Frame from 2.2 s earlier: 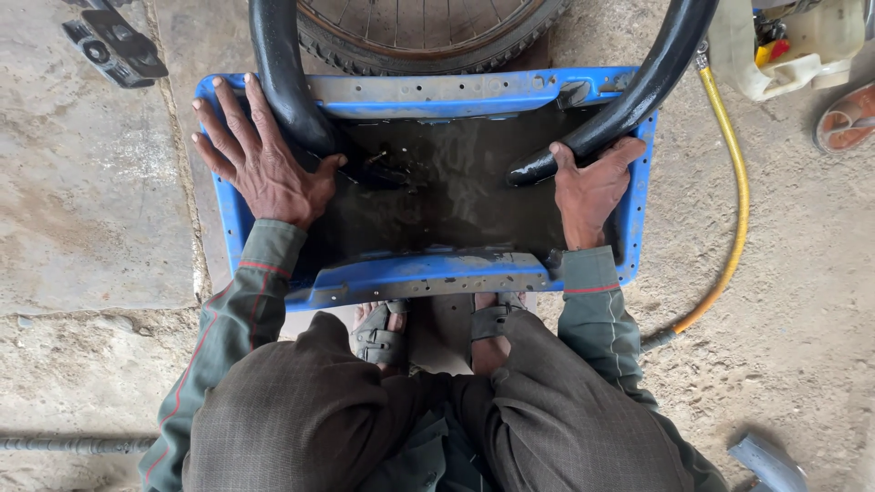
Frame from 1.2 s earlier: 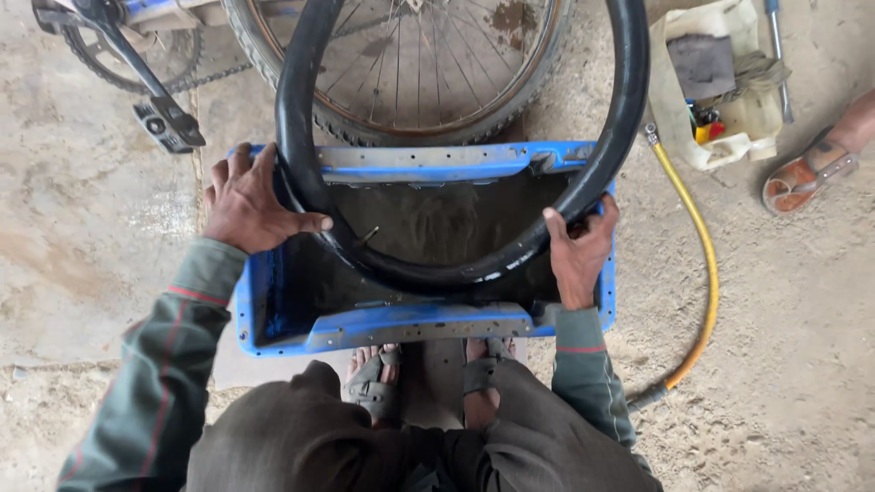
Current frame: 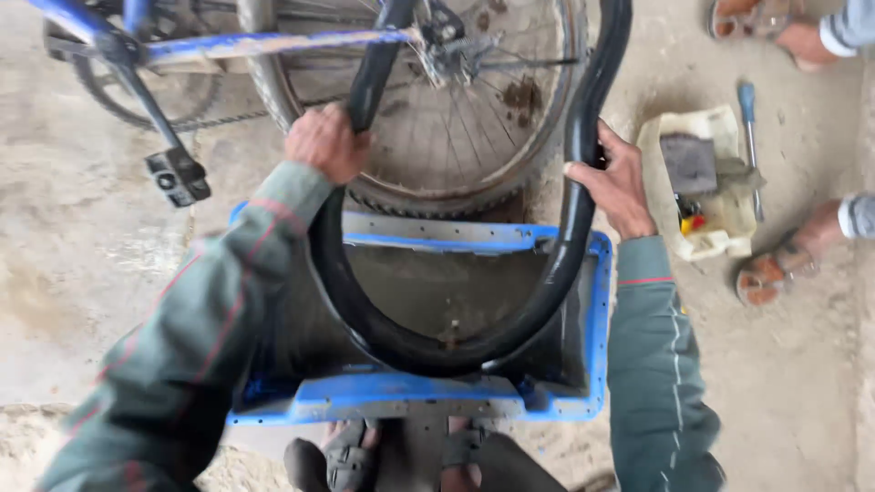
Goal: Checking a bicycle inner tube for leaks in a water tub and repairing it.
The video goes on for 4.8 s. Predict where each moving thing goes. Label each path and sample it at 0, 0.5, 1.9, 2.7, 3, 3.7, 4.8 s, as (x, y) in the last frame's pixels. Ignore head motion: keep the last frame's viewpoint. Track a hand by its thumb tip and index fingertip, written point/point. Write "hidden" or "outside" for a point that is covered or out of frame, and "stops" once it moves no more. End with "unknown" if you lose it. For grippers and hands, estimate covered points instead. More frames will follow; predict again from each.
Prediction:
black bicycle inner tube: (444, 359) (428, 338) (436, 401) (395, 417) (392, 470) (452, 438) (545, 313)
left hand: (362, 145)/(336, 136) (322, 138)/(279, 117) unknown
right hand: (569, 178)/(577, 132) (600, 164)/(615, 126) (525, 275)/(547, 217) (491, 239)/(501, 184) (526, 206)/(545, 172) (574, 334)/(574, 330) (517, 307)/(559, 295)

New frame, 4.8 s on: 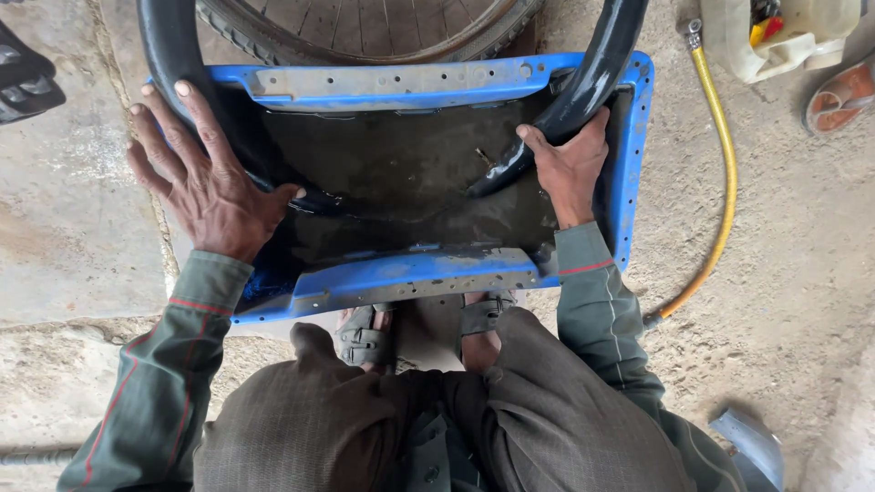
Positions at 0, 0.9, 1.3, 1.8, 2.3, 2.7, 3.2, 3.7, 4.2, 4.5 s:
black bicycle inner tube: (554, 126) (569, 109) (570, 109) (571, 110) (570, 109) (572, 108) stops

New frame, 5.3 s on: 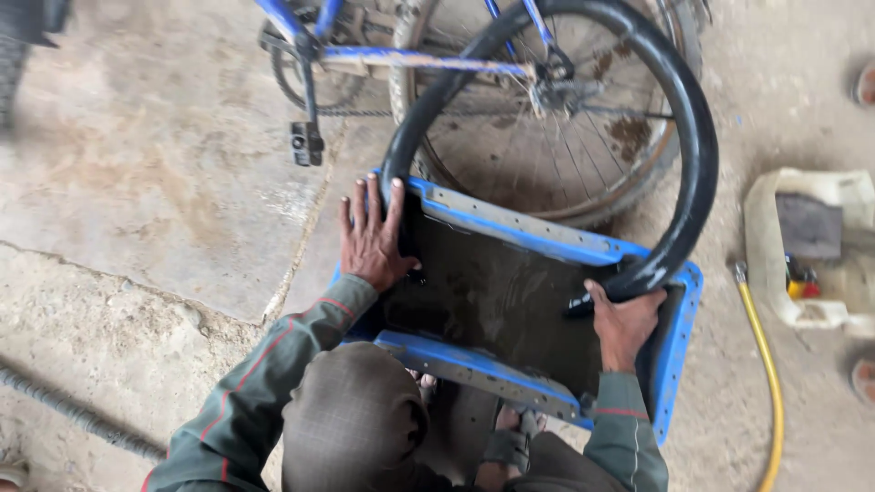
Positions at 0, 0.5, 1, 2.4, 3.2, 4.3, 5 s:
black bicycle inner tube: (643, 277) (629, 275) (576, 316) (608, 290) (618, 286) (628, 285) (629, 280)
left hand: (417, 265)/(394, 178) (410, 262)/(386, 171) (402, 271)/(396, 162) (596, 276)/(586, 269) (599, 266)/(572, 262) (595, 276)/(582, 271) (597, 271)/(580, 259)
right hand: (586, 282)/(644, 286) (586, 276)/(638, 284) (598, 285)/(622, 288) (611, 289)/(614, 286) (609, 290)/(613, 285) (606, 287)/(610, 281) (603, 286)/(606, 283)

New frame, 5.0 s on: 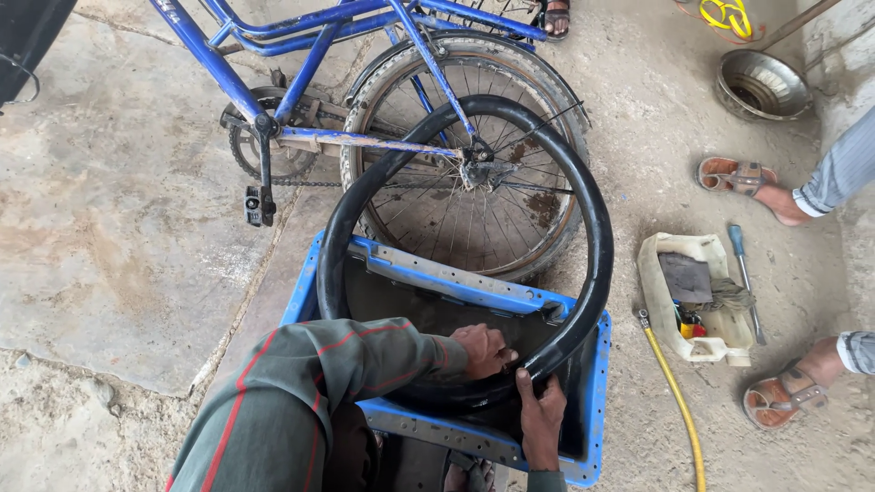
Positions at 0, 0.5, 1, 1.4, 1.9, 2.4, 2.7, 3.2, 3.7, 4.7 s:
left hand: (514, 356)/(500, 347) (513, 356)/(503, 354) (510, 354)/(500, 352) (509, 345)/(501, 344) (505, 347)/(503, 348) (506, 351)/(499, 346) (511, 345)/(499, 342) (505, 354)/(498, 356) (501, 334)/(498, 338) (521, 267)/(517, 275)
right hand: (519, 369)/(523, 369) (521, 370)/(525, 370) (522, 370)/(526, 368) (521, 365)/(526, 361) (522, 361)/(528, 360) (522, 364)/(530, 363) (520, 362)/(528, 359) (525, 369)/(534, 368) (528, 365)/(533, 365) (535, 356)/(536, 350)

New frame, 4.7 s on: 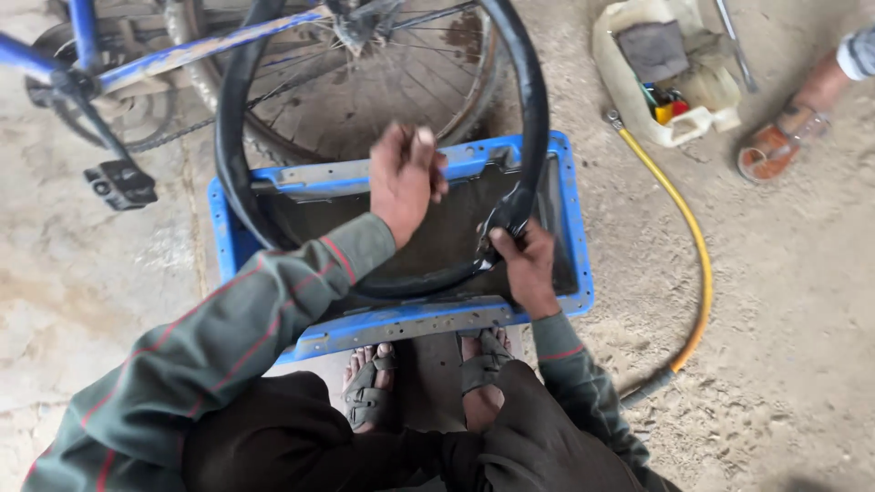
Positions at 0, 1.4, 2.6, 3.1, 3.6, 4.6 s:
black bicycle inner tube: (499, 232) (248, 105) stops
blue plastic water tub: hidden (405, 236) (350, 247) (508, 286) (591, 353) outside
left hand: (426, 132)/(428, 144) (254, 151)/(261, 174) (195, 275)/(204, 263) unknown
right hand: (493, 225)/(493, 217) (568, 207)/(586, 195) (543, 197)/(545, 228) (702, 365)/(657, 369) outside outside

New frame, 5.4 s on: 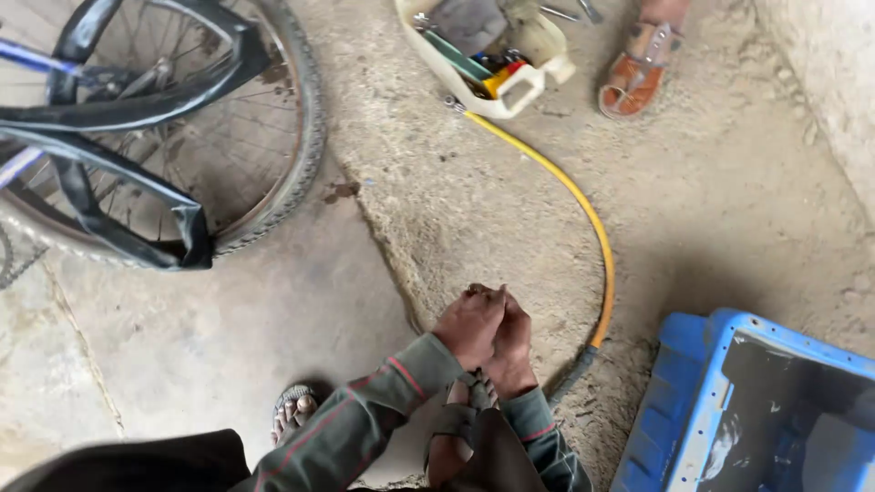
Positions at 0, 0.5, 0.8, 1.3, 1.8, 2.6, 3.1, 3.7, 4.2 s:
black bicycle inner tube: (123, 120) (123, 120) (123, 120) (123, 120) (123, 120) (123, 120) (123, 120) (57, 177) (149, 329)
left hand: (494, 325)/(505, 294) (514, 398)/(499, 337) (410, 470)/(399, 383) (128, 467)/(119, 411) outside (189, 296)/(200, 288) (199, 291)/(205, 287) (175, 306)/(143, 299) outside/(15, 391)
right hand: (504, 293)/(482, 292) (375, 339)/(362, 343) (303, 395)/(303, 393) (175, 424)/(180, 429) (206, 340)/(201, 351) (417, 236)/(418, 235) (382, 226)/(386, 197) (152, 162)/(140, 158) (257, 92)/(224, 86)

